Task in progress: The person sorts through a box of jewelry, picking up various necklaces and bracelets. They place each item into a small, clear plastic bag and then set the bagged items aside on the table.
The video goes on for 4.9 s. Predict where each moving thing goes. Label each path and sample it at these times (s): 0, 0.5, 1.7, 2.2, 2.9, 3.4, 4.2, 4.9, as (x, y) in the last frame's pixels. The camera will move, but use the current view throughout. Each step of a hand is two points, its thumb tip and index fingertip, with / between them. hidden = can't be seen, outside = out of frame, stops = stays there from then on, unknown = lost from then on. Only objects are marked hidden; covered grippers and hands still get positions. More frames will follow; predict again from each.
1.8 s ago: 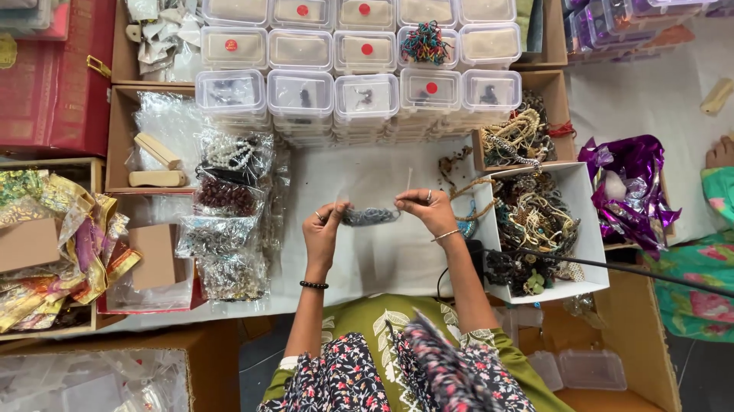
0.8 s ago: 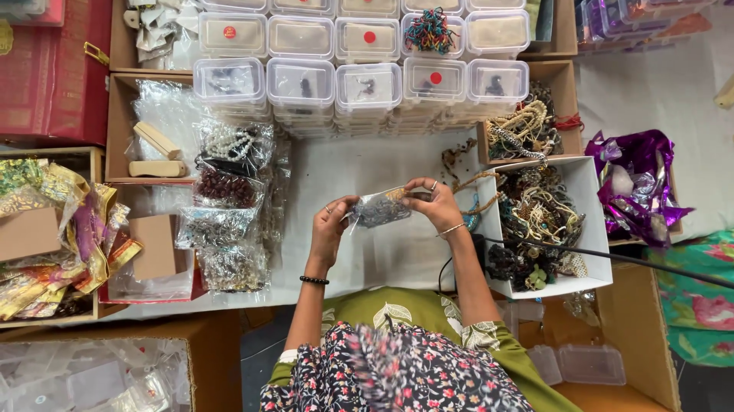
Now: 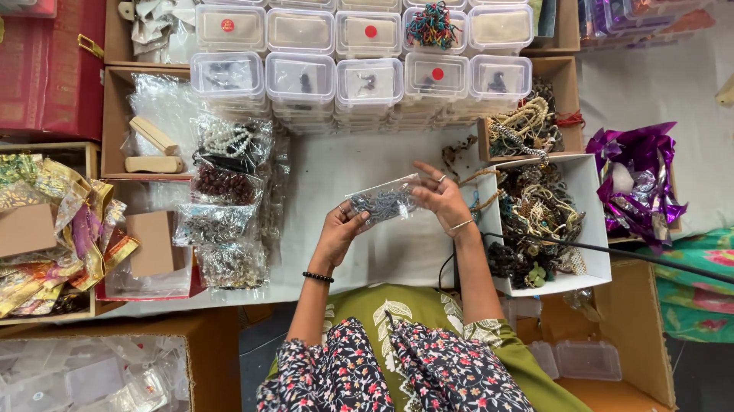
clear bag of blue-grey beads: (384, 201) (344, 201) (236, 181) (234, 186) stops
small clear plastic bag: hidden hidden hidden hidden (102, 99) (347, 156) (382, 182) (374, 187)
left hand: (367, 214)/(370, 201) (334, 219)/(333, 200) (230, 174)/(198, 156) (201, 132)/(186, 130) (162, 129)/(128, 120) (328, 178)/(335, 177) (375, 196)/(371, 192) (386, 206)/(375, 205)
right hand: (415, 190)/(415, 165) (423, 193)/(421, 172) (414, 232)/(418, 196) (407, 229)/(416, 202) (404, 226)/(417, 203) (390, 189)/(376, 179) (389, 198)/(394, 200) (383, 195)/(385, 193)

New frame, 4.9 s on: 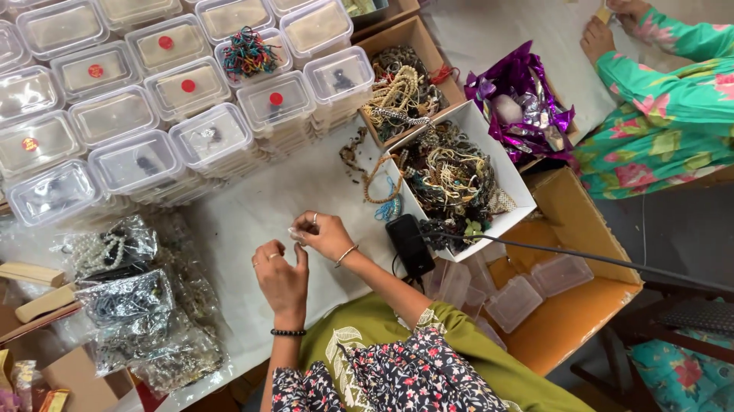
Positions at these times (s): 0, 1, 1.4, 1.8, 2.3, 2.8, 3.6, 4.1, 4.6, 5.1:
small clear plastic bag: (279, 229) (278, 230) (284, 229) (273, 233) (287, 230) (264, 229) (293, 230) (303, 228) (307, 231) (297, 222)
cream and orange bead necklace: hidden hidden hidden hidden hidden (454, 135) (343, 192) (302, 220) (310, 218) (297, 221)
left hand: (295, 245)/(283, 250) (274, 257)/(273, 257) (278, 254)/(277, 256) (269, 261)/(268, 263) (289, 256)/(285, 259) (261, 251)/(259, 253) (290, 228)/(285, 228) (298, 230)/(294, 230) (303, 220)/(298, 227) (287, 221)/(283, 225)
right hand: (295, 230)/(298, 226) (375, 173)/(374, 163) (425, 196)/(418, 181) (493, 207)/(490, 210) (464, 139)/(461, 135) (480, 125)/(480, 125) (386, 170)/(394, 164) (324, 204)/(335, 192) (311, 217)/(323, 198) (335, 198)/(341, 187)

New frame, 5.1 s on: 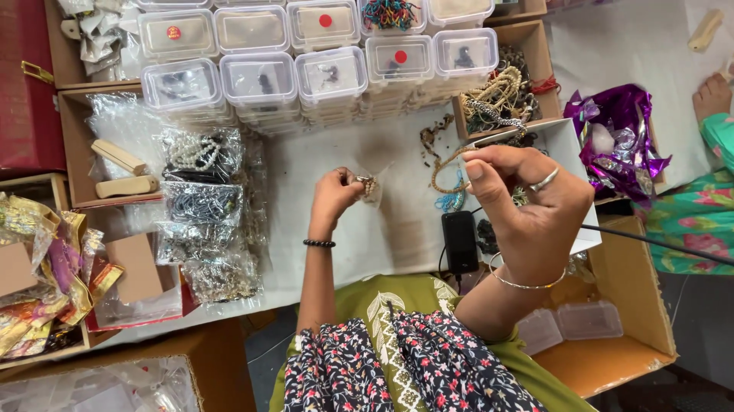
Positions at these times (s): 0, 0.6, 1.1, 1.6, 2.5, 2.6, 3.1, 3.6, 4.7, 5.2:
small clear plastic bag: (367, 189) (369, 193) (364, 188) (364, 186) (363, 177) (362, 176) (352, 175) (345, 176) (352, 177) (355, 177)
cream and orange bead necklace: (367, 188) (351, 186) (354, 175) (354, 174) (355, 160) (341, 164) (342, 161) (328, 166) (346, 168) (348, 168)
left hand: (359, 184)/(354, 187) (329, 192)/(325, 207) (336, 193)/(339, 193) (365, 215)/(368, 219) (354, 212)/(358, 212) (351, 212)/(357, 211) (348, 204)/(353, 208) (344, 207)/(349, 212) stops
right hand: (475, 159)/(480, 152) (421, 209)/(411, 211) (404, 214)/(397, 198) (372, 203)/(356, 194) (357, 193)/(341, 178) (356, 191)/(339, 178) (354, 182)/(347, 155) (345, 187)/(335, 164) (363, 213)/(347, 193) (373, 217)/(356, 198)

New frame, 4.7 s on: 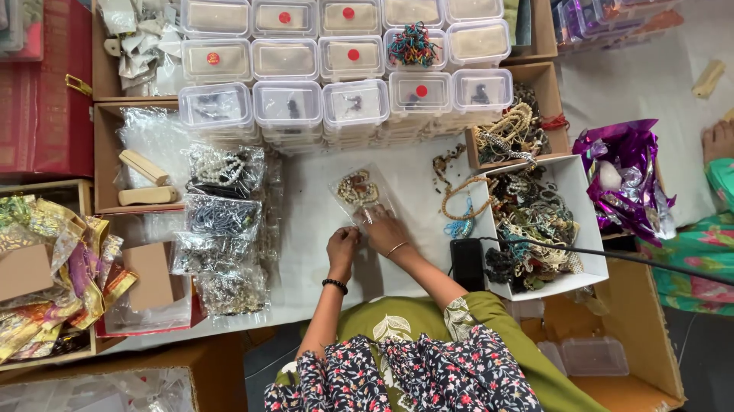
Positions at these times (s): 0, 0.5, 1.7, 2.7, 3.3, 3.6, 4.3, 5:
small clear plastic bag: (362, 198) (366, 198) (365, 219) (368, 218) (370, 184) (374, 220) stops
cream and orange bead necklace: (358, 189) (359, 188) (357, 222) (367, 210) (370, 181) (371, 210) stops
left hand: (355, 227)/(359, 233) (355, 230)/(358, 236) (342, 213)/(355, 207) (353, 231)/(346, 214) (342, 193)/(347, 187) (353, 264)/(356, 252) (353, 243)/(358, 234) (350, 233)/(353, 227)
right hand: (371, 233)/(357, 213) (381, 238)/(366, 219) (386, 211)/(385, 209) (392, 218)/(383, 217) (396, 180)/(391, 182) (400, 240)/(395, 240) (411, 239)/(414, 231) (401, 223)/(400, 218)

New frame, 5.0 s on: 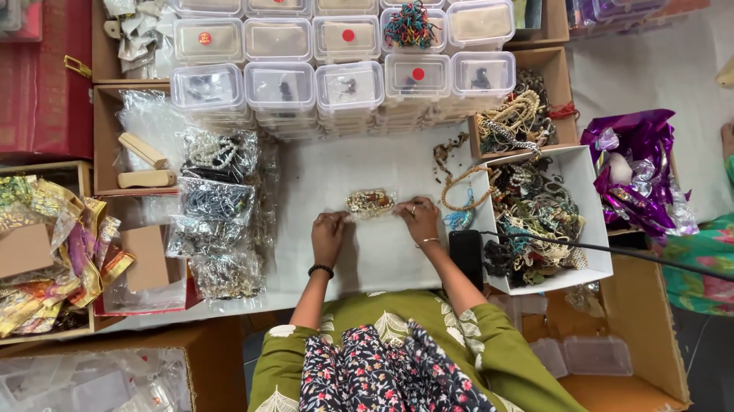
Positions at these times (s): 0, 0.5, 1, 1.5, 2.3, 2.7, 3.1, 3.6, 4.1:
small clear plastic bag: (373, 204) (376, 207) (374, 223) (274, 251) (196, 228) stops
cream and orange bead necklace: (370, 201) (376, 205) (374, 223) (277, 256) (194, 230) stops
left hand: (344, 221)/(348, 215) (355, 219)/(358, 207) (351, 227)/(354, 218) (239, 246)/(244, 243) (132, 181)/(131, 179) (193, 158)/(164, 124) (179, 147)/(170, 133) (142, 133)/(135, 131) (193, 163)/(183, 141)
right hand: (397, 212)/(396, 208) (404, 211)/(403, 207) (395, 225)/(396, 221) (300, 230)/(298, 231) (346, 213)/(339, 214) (361, 217)/(354, 220) stops

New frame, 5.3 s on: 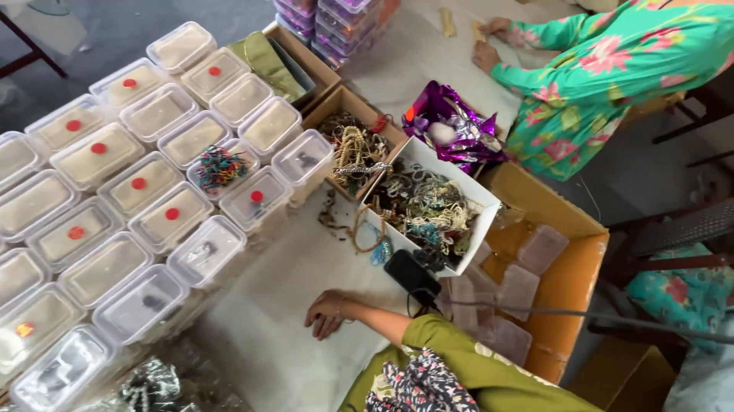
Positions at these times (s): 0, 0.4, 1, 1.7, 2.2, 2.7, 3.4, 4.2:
small clear plastic bag: hidden hidden (293, 293) (289, 294) (289, 294) (294, 293) (283, 300) (272, 301)
white bracelet: hidden hidden hidden hidden hidden (457, 159) (365, 269) (364, 273)
right hand: (311, 317)/(309, 326) (312, 320)/(312, 327) (336, 291)/(333, 294) (412, 212)/(400, 199) (433, 168)/(434, 168) (474, 140)/(467, 149) (370, 252)/(368, 253) (368, 264)/(368, 263)

